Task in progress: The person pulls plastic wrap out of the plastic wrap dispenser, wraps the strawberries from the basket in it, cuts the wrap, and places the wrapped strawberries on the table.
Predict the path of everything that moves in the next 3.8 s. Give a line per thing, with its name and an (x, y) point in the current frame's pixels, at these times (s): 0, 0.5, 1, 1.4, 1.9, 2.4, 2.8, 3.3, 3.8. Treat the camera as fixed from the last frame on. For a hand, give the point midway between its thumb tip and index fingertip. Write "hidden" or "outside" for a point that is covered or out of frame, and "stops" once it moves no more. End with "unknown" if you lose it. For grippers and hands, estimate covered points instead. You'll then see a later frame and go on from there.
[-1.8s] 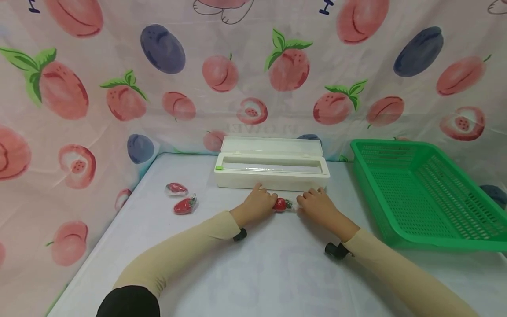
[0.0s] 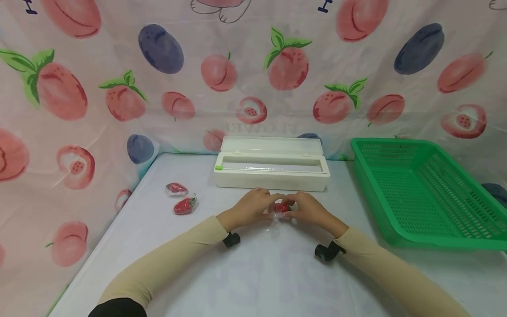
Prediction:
red strawberry in clear plastic wrap: (283, 208) (278, 207) (279, 207) (276, 204) (275, 202) (262, 197) (253, 195) stops
left hand: (281, 207) (275, 208) (273, 207) (270, 203) (270, 203) (255, 196) (244, 196) (244, 196) (251, 195)
right hand: (283, 212) (280, 211) (281, 209) (287, 206) (279, 205) (266, 198) (262, 197) stops

